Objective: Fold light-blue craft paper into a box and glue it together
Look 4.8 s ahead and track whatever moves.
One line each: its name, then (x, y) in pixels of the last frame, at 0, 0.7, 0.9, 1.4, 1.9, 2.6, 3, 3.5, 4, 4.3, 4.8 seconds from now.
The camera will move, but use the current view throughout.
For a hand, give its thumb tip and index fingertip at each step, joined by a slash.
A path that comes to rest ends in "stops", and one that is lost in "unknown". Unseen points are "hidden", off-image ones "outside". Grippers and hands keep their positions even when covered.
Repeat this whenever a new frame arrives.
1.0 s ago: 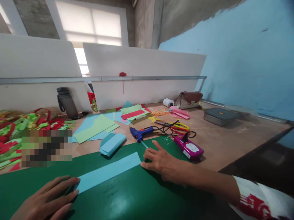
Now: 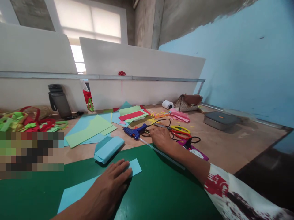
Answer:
light-blue folded paper strip: (101, 184) (104, 181) (105, 181) stops
yellow craft knife: hidden (159, 136) (149, 145) (150, 151) (152, 156) (154, 165) (154, 167) (154, 168) (151, 169) (151, 171) (148, 171)
left hand: (123, 185)/(134, 172) (119, 180)/(128, 169) (115, 182)/(126, 171) (112, 184)/(122, 171) (113, 184)/(123, 171) (127, 201)/(135, 168) unknown
right hand: (148, 139)/(148, 134) (167, 141)/(156, 136) (155, 148)/(150, 150) (153, 151)/(148, 150) (161, 156)/(155, 156) (163, 161)/(159, 165) (165, 164)/(158, 169) (167, 165)/(158, 170) (164, 166)/(157, 171) (163, 167)/(156, 174) (159, 167)/(155, 174)

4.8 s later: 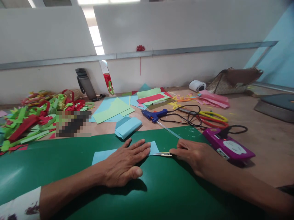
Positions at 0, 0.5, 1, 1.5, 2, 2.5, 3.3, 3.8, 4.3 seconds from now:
yellow craft knife: (168, 155) (172, 150) (168, 151) (165, 153) (156, 156) (140, 161) (136, 163) (132, 165) (119, 170)
left hand: (148, 175)/(155, 150) (167, 166)/(156, 142) (146, 147)/(154, 144) (147, 147)/(154, 143) (146, 147)/(153, 143) (146, 147)/(154, 143) (123, 154)/(131, 141) stops
right hand: (181, 153)/(176, 159) (183, 148)/(176, 152) (184, 150)/(171, 151) (181, 152)/(168, 154) (173, 156)/(161, 158) (156, 159)/(148, 164) (149, 159)/(142, 163) (148, 162)/(139, 166) (136, 168)/(128, 173)

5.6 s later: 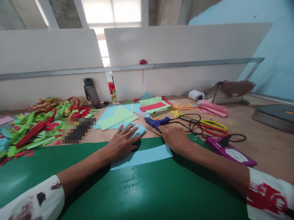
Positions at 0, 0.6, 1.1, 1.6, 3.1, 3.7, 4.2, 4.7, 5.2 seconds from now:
light-blue folded paper strip: (142, 157) (140, 157) (143, 146) (137, 135) (136, 158) (133, 166) (136, 162) stops
yellow craft knife: (157, 132) (159, 139) stops
left hand: (135, 146)/(141, 138) (127, 147)/(131, 135) (123, 155)/(130, 142) (116, 134)/(117, 137) (138, 170)/(138, 173) (138, 168)/(138, 177) (138, 163)/(135, 172) (137, 159)/(133, 167) (135, 159)/(131, 167)
right hand: (163, 133)/(161, 132) (161, 161)/(155, 145) (158, 141)/(159, 144) (153, 142)/(151, 136) (158, 157)/(159, 167) (158, 163)/(160, 167) (158, 163)/(164, 169) (158, 158)/(165, 166) (159, 156)/(165, 165)

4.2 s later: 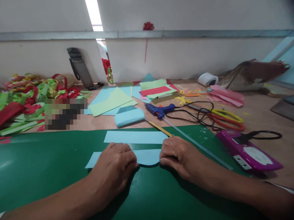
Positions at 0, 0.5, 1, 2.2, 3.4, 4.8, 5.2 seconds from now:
left hand: (135, 159)/(132, 169) (134, 154)/(129, 162) (132, 153)/(127, 162) (129, 153)/(124, 162) (128, 152)/(129, 156) (119, 166)/(132, 163) (117, 160)/(130, 163)
right hand: (160, 159)/(167, 167) (160, 154)/(167, 163) (162, 151)/(168, 161) (167, 153)/(172, 163) (166, 151)/(162, 157) (182, 169)/(169, 161) (180, 155)/(170, 157)

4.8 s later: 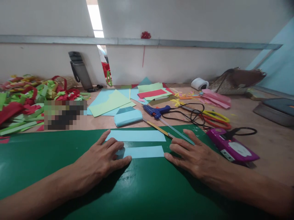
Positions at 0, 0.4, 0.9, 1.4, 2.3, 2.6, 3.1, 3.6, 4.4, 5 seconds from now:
light-blue folded paper strip: (133, 152) (133, 153) (137, 157) (136, 157) (126, 155) stops
left hand: (120, 161)/(132, 158) (118, 156)/(129, 158) (129, 154)/(140, 153) (129, 158)/(135, 155) (110, 155)/(105, 164) (108, 157)/(103, 164) (109, 158)/(104, 166) (109, 156)/(103, 164) stops
right hand: (177, 162)/(165, 156) (174, 150)/(165, 152) (143, 153)/(142, 155) (142, 158)/(146, 159) (141, 152)/(146, 157) (142, 151)/(146, 157) (142, 152)/(146, 157) (141, 150)/(147, 157) (142, 151)/(149, 159) (142, 153)/(147, 158)

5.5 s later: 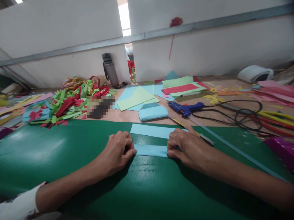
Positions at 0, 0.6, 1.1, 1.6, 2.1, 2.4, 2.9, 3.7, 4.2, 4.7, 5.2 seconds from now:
light-blue folded paper strip: (152, 150) (158, 150) (159, 151) (156, 151) (164, 153) (164, 151) (167, 151) (160, 155) (161, 154) stops
left hand: (135, 148)/(130, 153) (137, 151)/(162, 153) (138, 154)/(159, 156) (112, 152)/(129, 154) (162, 174)/(161, 167) (163, 170)/(159, 167) (165, 163)/(163, 157) (154, 153)/(155, 161) (157, 160)/(172, 159) (155, 151)/(151, 160) (152, 148)/(148, 156)
right hand: (169, 151)/(175, 158) (172, 152)/(173, 150) (172, 153)/(173, 151) (171, 152)/(172, 150) (176, 148)/(179, 150) (183, 156)/(184, 159) (187, 152)/(186, 154) (189, 154)/(193, 164) (189, 151)/(193, 165) (188, 151)/(197, 163) (191, 149)/(196, 159)

